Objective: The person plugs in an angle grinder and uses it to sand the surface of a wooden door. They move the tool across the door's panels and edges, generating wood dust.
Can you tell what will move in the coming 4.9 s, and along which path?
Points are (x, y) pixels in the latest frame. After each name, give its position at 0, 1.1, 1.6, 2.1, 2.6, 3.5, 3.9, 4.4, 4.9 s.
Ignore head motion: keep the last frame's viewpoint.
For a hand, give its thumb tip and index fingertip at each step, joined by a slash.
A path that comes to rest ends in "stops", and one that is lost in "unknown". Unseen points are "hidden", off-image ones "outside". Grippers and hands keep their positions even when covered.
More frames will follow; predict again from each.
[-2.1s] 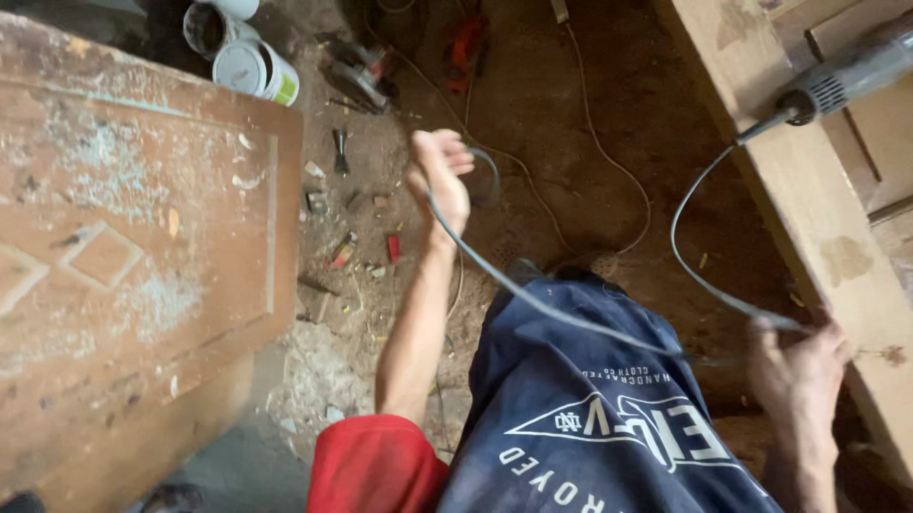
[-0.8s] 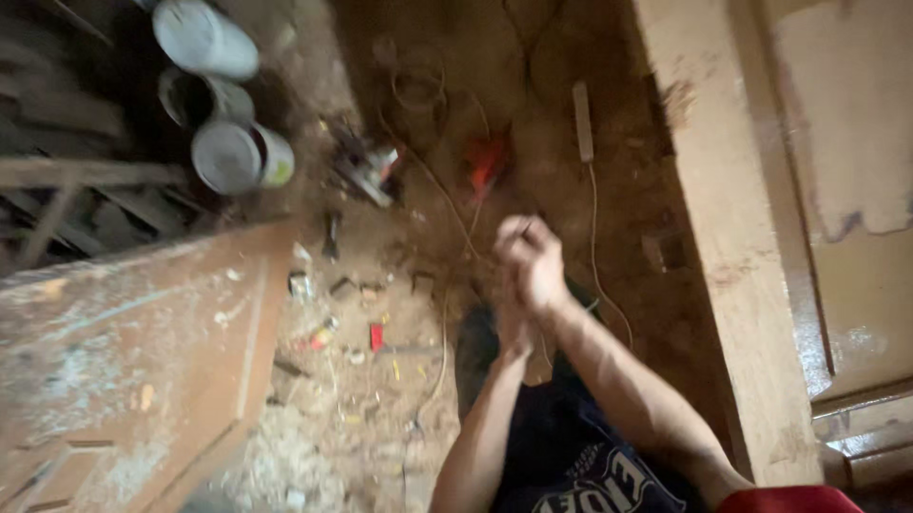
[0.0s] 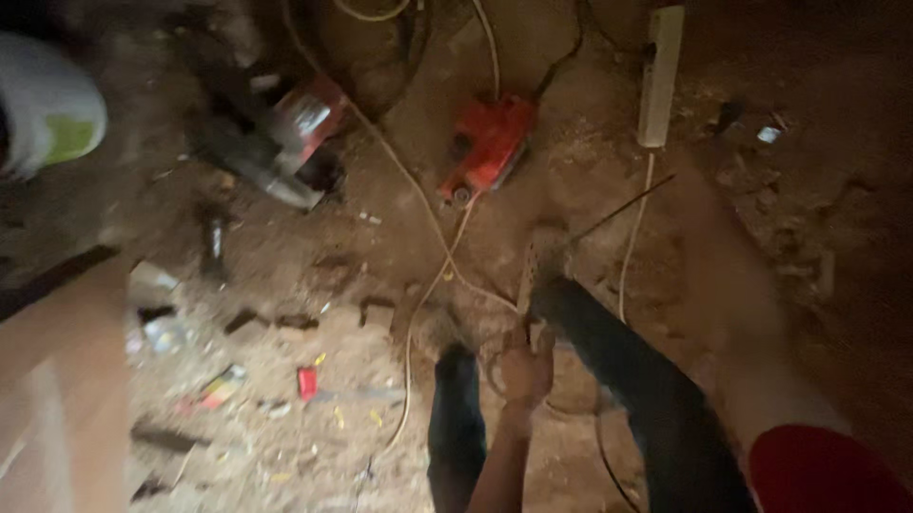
white power strip: (660, 77) (558, 440) (823, 486) (782, 489) (656, 478) (602, 367) (587, 336) stops
grinder power cord with plug: (571, 292) outside hidden outside outside hidden hidden hidden hidden
left hand: (546, 333)/(525, 318) outside unknown
right hand: (683, 75)/(667, 87) outside unknown

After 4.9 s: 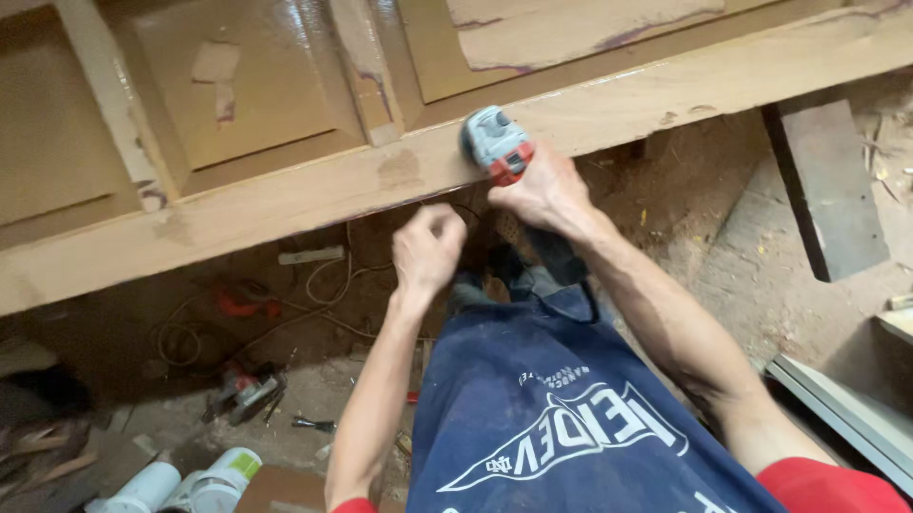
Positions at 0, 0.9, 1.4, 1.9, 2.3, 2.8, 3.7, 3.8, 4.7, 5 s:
grey and red angle grinder: (519, 185) (610, 150) (841, 96) outside (852, 87) outside outside outside outside outside
left hand: (459, 220)/(452, 214) (509, 128)/(494, 119) (698, 87)/(676, 51) (706, 83)/(683, 50) (725, 73)/(703, 30) (740, 63)/(714, 24) (730, 60)/(710, 38) stops
right hand: (495, 199)/(515, 179) (583, 163)/(610, 137) (807, 101)/(833, 75) outside (826, 94)/(859, 65) outside (912, 54)/outside outside outside outside

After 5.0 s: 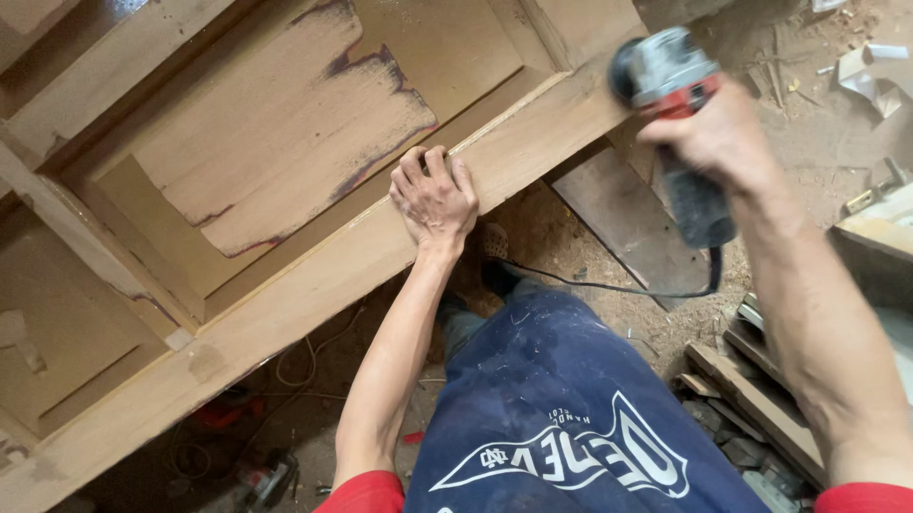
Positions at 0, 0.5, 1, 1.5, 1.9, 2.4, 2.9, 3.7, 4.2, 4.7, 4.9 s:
grey and red angle grinder: (682, 125) (714, 137) (480, 231) (435, 272) (628, 197) (476, 269) (258, 368) (612, 158) (622, 166) (589, 152) (682, 125)
left hand: (461, 163)/(440, 154) (459, 163)/(443, 154) (460, 240)/(452, 209) (455, 244)/(458, 235) (685, 139)/(675, 123) (486, 231)/(485, 215) (225, 349)/(240, 332) (639, 83)/(636, 70) (651, 103)/(650, 91) (619, 83)/(619, 72) (727, 63)/(720, 53)
right hand: (643, 138)/(668, 97) (678, 143)/(705, 111) (473, 262)/(494, 212) (425, 304)/(459, 271) (599, 196)/(603, 159) (462, 272)/(466, 242) (264, 385)/(265, 359) (599, 163)/(597, 131) (603, 168)/(605, 147) (573, 173)/(592, 145) (663, 123)/(665, 100)

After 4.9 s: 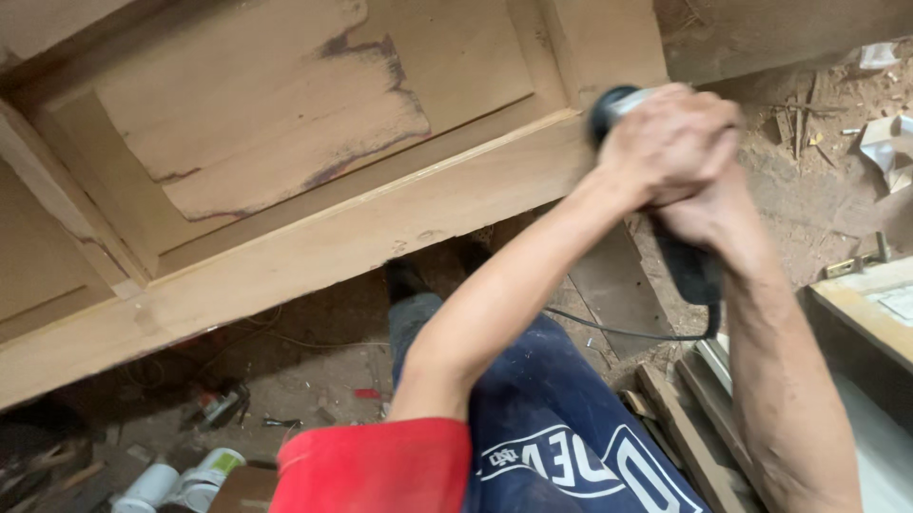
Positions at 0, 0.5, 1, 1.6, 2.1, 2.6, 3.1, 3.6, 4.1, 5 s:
grey and red angle grinder: (663, 192) (595, 227) (265, 320) (88, 388) (306, 335) (329, 349) (110, 397) (331, 344) (492, 295) (64, 383)
left hand: (722, 144)/(720, 129) (659, 178)/(656, 151) (261, 288)/(269, 275) (72, 385)/(77, 378) (298, 307)/(310, 299) (338, 324)/(348, 313) (92, 393)/(97, 387) (341, 320)/(351, 312) (531, 255)/(533, 246) (49, 387)/(52, 383)
right hand: (646, 186)/(655, 161) (587, 234)/(598, 188) (272, 328)/(261, 296) (124, 414)/(139, 371) (310, 338)/(326, 307) (329, 347)/(340, 315) (135, 417)/(151, 367) (329, 348)/(351, 314) (483, 290)/(499, 262) (78, 415)/(113, 371)

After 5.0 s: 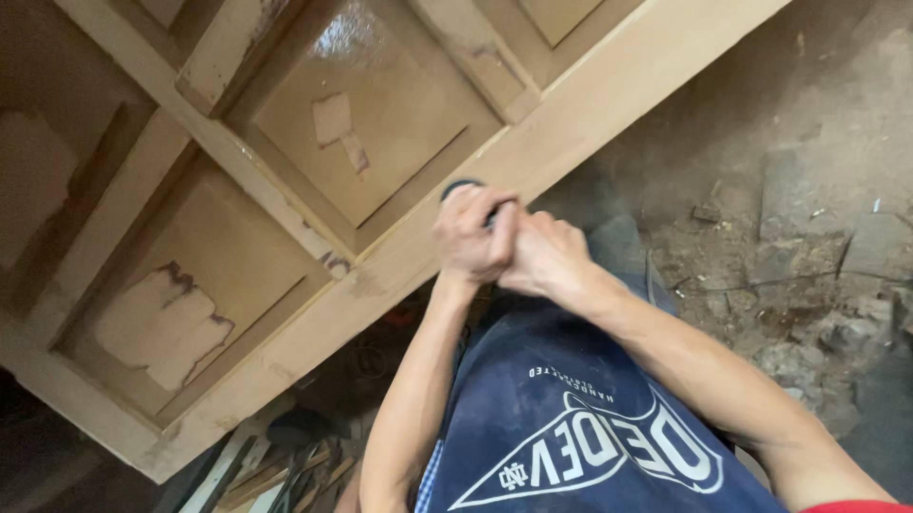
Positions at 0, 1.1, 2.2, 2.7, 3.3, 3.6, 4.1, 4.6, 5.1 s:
grey and red angle grinder: (496, 221) (754, 124) (590, 167) (828, 39) (663, 156) (445, 271) (339, 343) (501, 258) (671, 157)
left hand: (509, 205)/(512, 198) (815, 28)/(820, 18) (623, 120)/(622, 113) outside (706, 70)/(707, 58) (453, 247)/(449, 241) (331, 339)/(332, 333) (509, 215)/(510, 207) (712, 74)/(711, 63)
right hand: (500, 269)/(516, 220) (739, 123)/(745, 78) (581, 195)/(604, 153) (811, 45)/(820, 3) (657, 153)/(669, 111) (465, 291)/(477, 262) (363, 372)/(367, 340) (497, 265)/(512, 221) (666, 157)/(672, 121)

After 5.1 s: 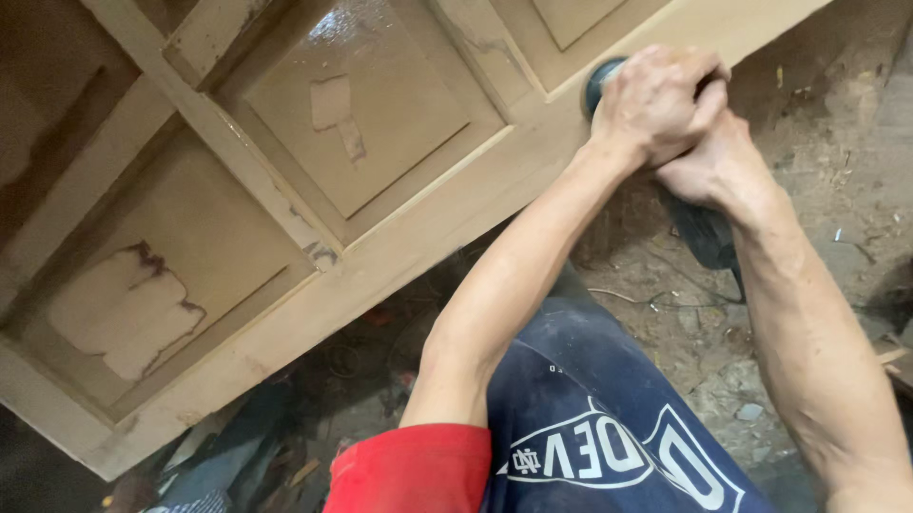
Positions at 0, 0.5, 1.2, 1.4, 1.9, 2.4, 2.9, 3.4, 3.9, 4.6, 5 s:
grey and red angle grinder: (668, 164) (579, 231) (307, 371) (314, 362) (511, 271) (651, 198) (417, 279) (267, 381) (411, 336) (308, 382) (414, 332)
left hand: (715, 83)/(714, 73) (614, 184)/(620, 174) (299, 358)/(303, 353) (310, 350)/(314, 345) (531, 231)/(539, 224) (702, 122)/(706, 112) (420, 268)/(425, 257) (263, 375)/(264, 369) (411, 302)/(421, 291) (297, 383)/(295, 378) (298, 325)/(272, 308)
right hand: (662, 164)/(670, 129) (567, 242)/(591, 194) (316, 389)/(323, 352) (320, 385)/(330, 342) (499, 271)/(521, 238) (641, 190)/(647, 159) (409, 308)/(432, 266) (285, 398)/(295, 358) (413, 334)/(431, 300) (325, 397)/(343, 356) (385, 348)/(416, 311)

